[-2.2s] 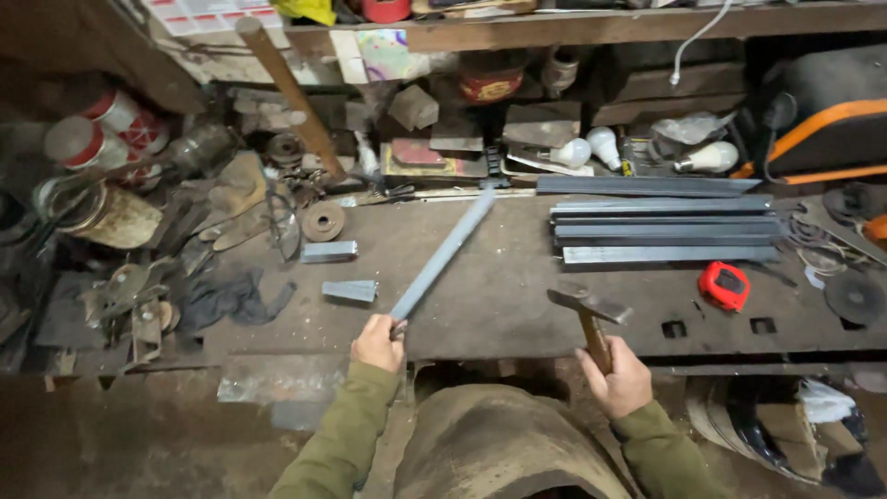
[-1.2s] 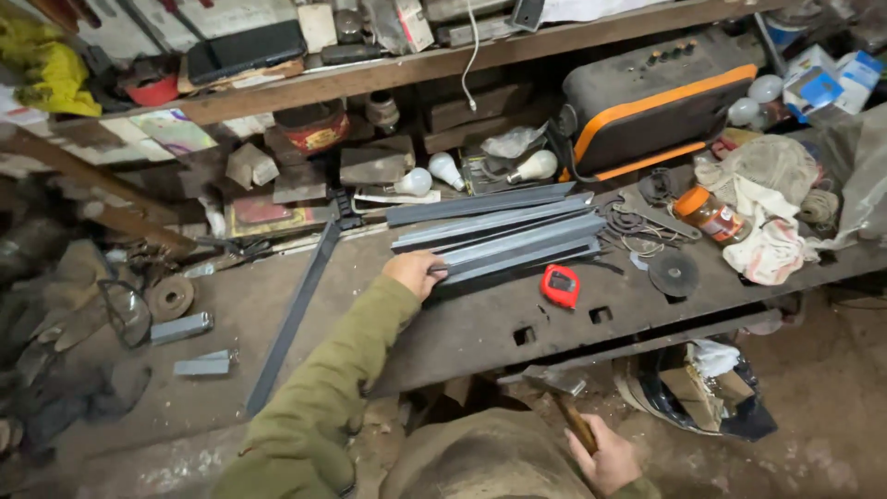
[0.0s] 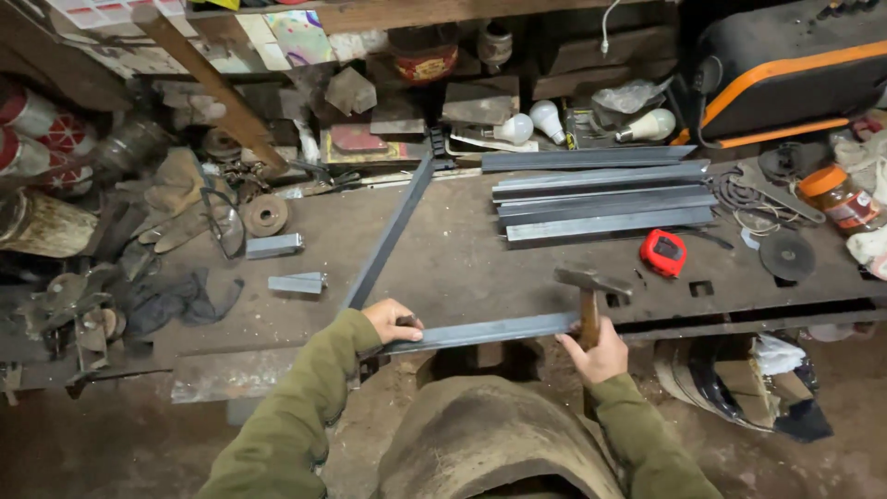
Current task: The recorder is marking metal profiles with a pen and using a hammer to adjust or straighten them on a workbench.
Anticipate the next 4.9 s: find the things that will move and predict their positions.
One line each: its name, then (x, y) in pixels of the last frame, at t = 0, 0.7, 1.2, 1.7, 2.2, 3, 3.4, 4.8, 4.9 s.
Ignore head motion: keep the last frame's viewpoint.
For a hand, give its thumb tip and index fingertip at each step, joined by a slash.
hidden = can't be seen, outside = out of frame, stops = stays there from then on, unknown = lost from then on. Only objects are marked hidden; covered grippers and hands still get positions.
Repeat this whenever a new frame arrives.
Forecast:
hammer with wooden handle: (589, 305) (575, 312) (574, 294) (573, 293) (572, 291) (591, 317) (555, 343) (550, 295) (550, 296)
small dark pen-like punch: (407, 322) (419, 348) (474, 323) (483, 321) (484, 321) (507, 326) (509, 324) (427, 319) (428, 321)
left hand: (419, 338)/(420, 333) (412, 356)/(413, 338) (477, 317)/(484, 320) (493, 322)/(493, 320) (494, 322)/(494, 318) (514, 326)/(507, 323) (512, 331)/(509, 317) (440, 317)/(440, 316) (441, 318)/(440, 318)
right hand: (559, 338)/(584, 323) (553, 338)/(577, 318) (550, 335)/(573, 317) (550, 333)/(573, 314) (551, 334)/(574, 317) (590, 357)/(599, 329) (574, 380)/(570, 340) (531, 332)/(562, 317) (532, 331)/(563, 316)

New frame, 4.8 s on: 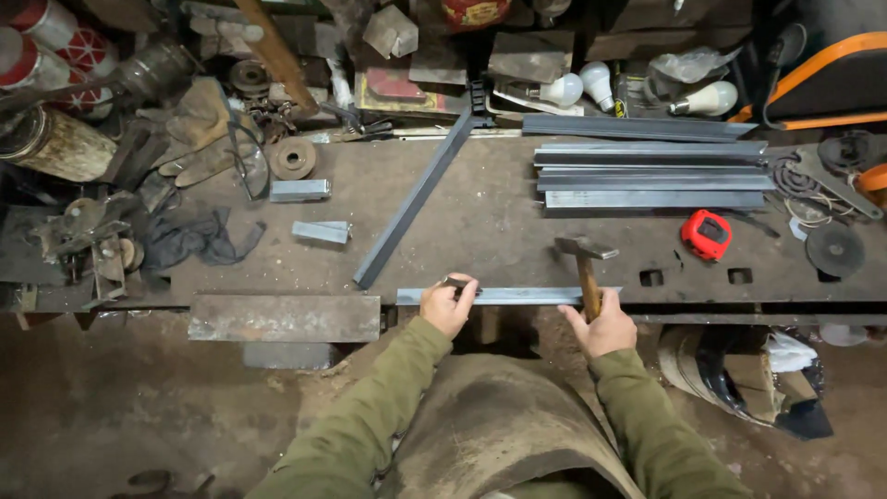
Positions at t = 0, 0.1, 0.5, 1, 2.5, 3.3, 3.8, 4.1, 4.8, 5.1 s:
hammer with wooden handle: (588, 273) (587, 275) (590, 273) (590, 272) (585, 273) (536, 315) (540, 328) (553, 281) (538, 264) (546, 270)
small dark pen-like punch: (459, 284) (459, 286) (465, 285) (466, 285) (467, 288) (485, 291) (488, 290) (471, 284) (383, 292) (397, 290)
left hand: (473, 283)/(472, 283) (473, 285)/(472, 285) (478, 286)/(476, 287) (479, 287)/(475, 288) (482, 287)/(479, 289) (489, 297)/(486, 286) (490, 293)/(485, 286) (483, 285)/(480, 286) (395, 286)/(401, 286) (414, 287)/(419, 286)
right hand: (562, 309)/(597, 297) (563, 308)/(598, 296) (565, 309)/(599, 297) (565, 308)/(598, 297) (566, 307)/(597, 294) (554, 352)/(560, 317) (548, 347)/(555, 326) (536, 320)/(561, 292) (532, 301)/(556, 285) (542, 305)/(561, 290)

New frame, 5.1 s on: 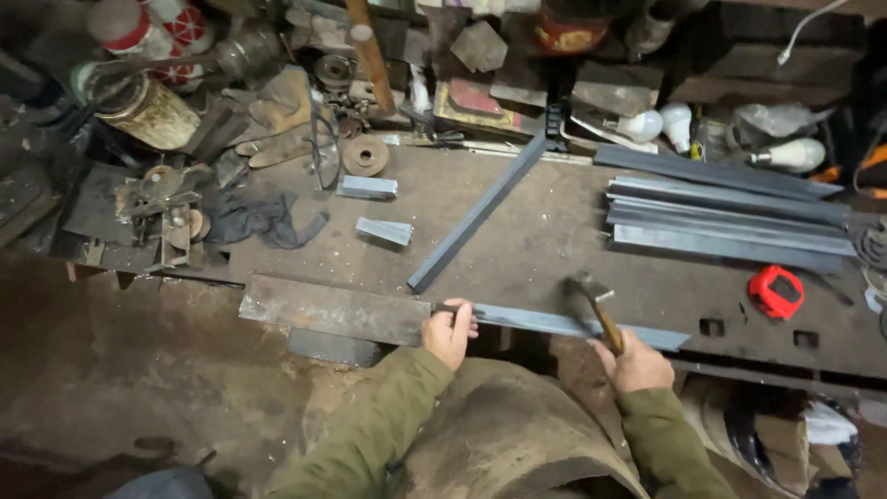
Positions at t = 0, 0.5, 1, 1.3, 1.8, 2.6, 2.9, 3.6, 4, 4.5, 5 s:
hammer with wooden handle: (600, 310) (599, 307) (598, 307) (599, 306) (599, 306) (590, 361) (594, 322) (608, 303) (613, 298) (626, 316) (623, 311)
small dark pen-like punch: (449, 308) (463, 306) (465, 305) (466, 306) (481, 312) (494, 311) (486, 312) (473, 308) (465, 357) (460, 335) (513, 337)
long grey metal angle profile: (564, 324) (567, 327) (568, 326) (567, 326) (565, 328) (565, 324) (559, 324) (570, 325) (572, 320) (582, 328) (606, 320)
left hand: (466, 308)/(470, 306) (478, 305)/(476, 305) (481, 305)/(478, 303) (483, 306)/(479, 303) (492, 313)/(484, 311) (493, 315)/(488, 310) (489, 312)/(483, 310) (483, 310)/(476, 306) (477, 357)/(481, 351) (468, 339)/(461, 327) (506, 334)/(522, 309)
right hand: (591, 345)/(613, 333) (592, 344)/(618, 336) (590, 343)/(618, 337) (592, 343)/(620, 338) (590, 342)/(619, 338) (559, 374)/(561, 345) (585, 351)/(599, 324) (596, 340)/(616, 324) (597, 338)/(618, 324) (606, 346)/(623, 333) (610, 340)/(631, 322)

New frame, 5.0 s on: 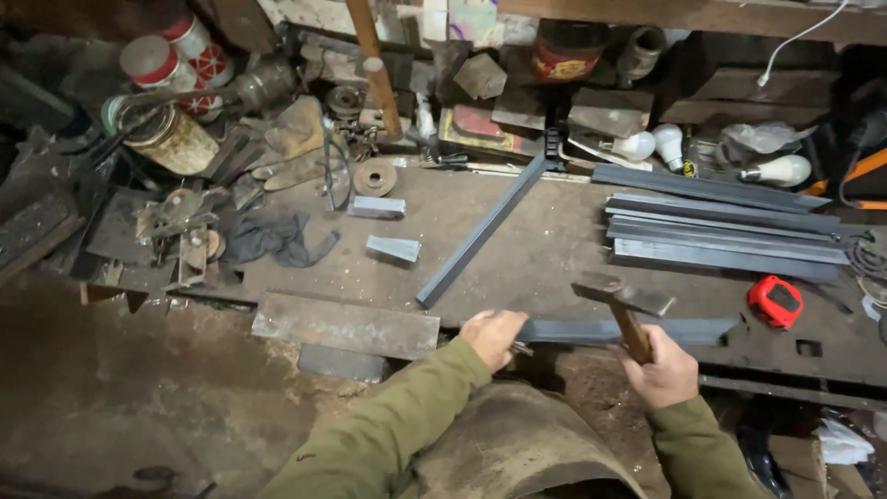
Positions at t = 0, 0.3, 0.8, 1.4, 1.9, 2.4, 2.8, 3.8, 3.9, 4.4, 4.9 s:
hammer with wooden handle: (626, 320) (679, 333) (729, 361) (777, 407) (787, 413) (688, 364) (684, 346) (680, 328) (683, 336) (672, 468) (664, 483)
small dark pen-like punch: (520, 348) (484, 307) (490, 273) (693, 222) (612, 268) (539, 321) (546, 338) (587, 334) stops
long grey metal angle profile: (610, 331) (547, 246) (514, 228) (510, 238) stops
long grey metal angle profile: hidden hidden (747, 228) (752, 219) (708, 293) (611, 351) (585, 348) (578, 345) (579, 348) (588, 346) (586, 346)
left hand: (513, 346)/(528, 320) (487, 310)/(485, 280) (486, 286)/(478, 257) (686, 227)/(691, 215) (617, 274)/(620, 267) (546, 335)/(539, 328) (541, 364)/(541, 331) (599, 336)/(595, 333) (600, 336)/(596, 334) stops
right hand: (615, 349)/(634, 331) (637, 336)/(655, 320) (692, 387)/(705, 385) (757, 429)/(774, 426) (753, 435)/(772, 433) (661, 386)/(692, 372) (656, 375)/(681, 364) (647, 371)/(669, 358) (653, 375)/(678, 360) (676, 498)/(688, 495) outside

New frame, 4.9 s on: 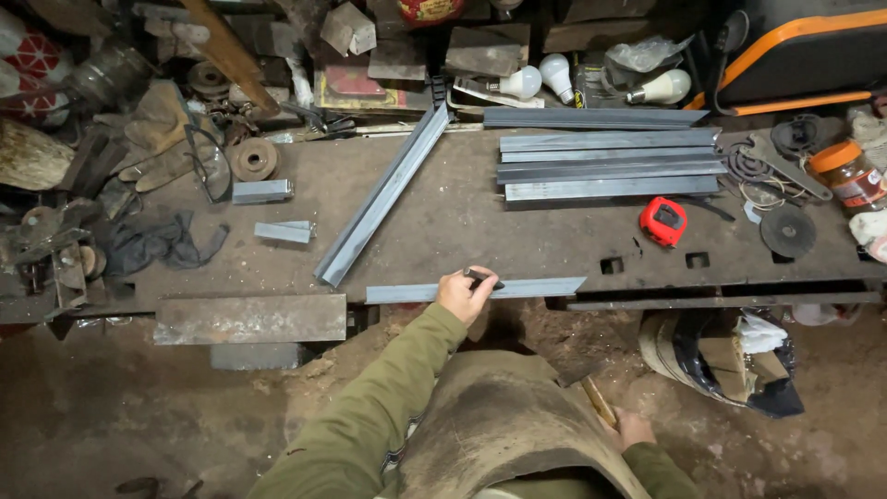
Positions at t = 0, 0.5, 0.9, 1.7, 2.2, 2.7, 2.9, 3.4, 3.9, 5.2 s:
hammer with wooden handle: (593, 395) (594, 392) (611, 381) (564, 310) (567, 282) (553, 250) (553, 249) (555, 249) (556, 250) (528, 278)
small dark pen-like punch: (481, 277) (482, 276) (486, 277) (506, 286) (483, 272) (395, 277) (411, 276) (425, 279) (426, 280) (439, 276)
left hand: (493, 278)/(493, 276) (495, 278)/(495, 274) (501, 279)/(497, 274) (506, 292)/(503, 281) (498, 275)/(498, 274) (412, 274)/(414, 271) (423, 277)/(426, 275) (437, 281)/(438, 278) (438, 280)/(440, 277) (450, 280)/(446, 279)
right hand: (601, 422)/(607, 409) (603, 420)/(611, 405) (610, 409)/(622, 406) (580, 361)/(583, 316) (542, 323)/(570, 296) (533, 296)/(563, 275) (533, 295)/(564, 276) (533, 295)/(566, 276) (533, 294)/(566, 277) (504, 317)/(528, 290)

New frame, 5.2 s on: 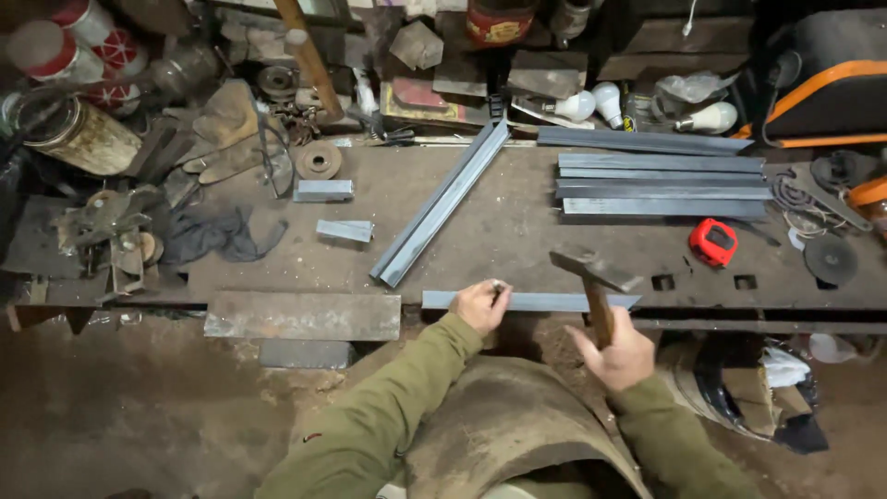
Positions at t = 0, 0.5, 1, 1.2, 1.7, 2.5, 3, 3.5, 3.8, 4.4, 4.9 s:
hammer with wooden handle: (597, 295) (547, 277) (556, 273) (557, 276) (555, 276) (555, 275) (555, 274) (554, 272) (538, 295) (502, 294) (548, 282)
small dark pen-like punch: (499, 288) (432, 272) (434, 287) (435, 288) (434, 290) (434, 291) (433, 292) (441, 295) (457, 294) (451, 291) (427, 287)
left hand: (511, 293)/(506, 292) (440, 269)/(445, 268) (443, 286)/(443, 288) (444, 287)/(443, 288) (445, 287)/(444, 289) (444, 288)/(443, 289) (445, 290)/(444, 291) (453, 293)/(448, 292) (459, 297)/(455, 291) (459, 293)/(452, 288) (442, 284)/(440, 283)
right hand: (571, 332)/(597, 307) (547, 307)/(566, 299) (545, 311)/(568, 298) (547, 312)/(569, 300) (547, 312)/(572, 300) (547, 312)/(572, 300) (547, 311)/(572, 298) (547, 310)/(572, 296) (553, 332)/(554, 303) (527, 328)/(534, 312) (554, 313)/(565, 298)

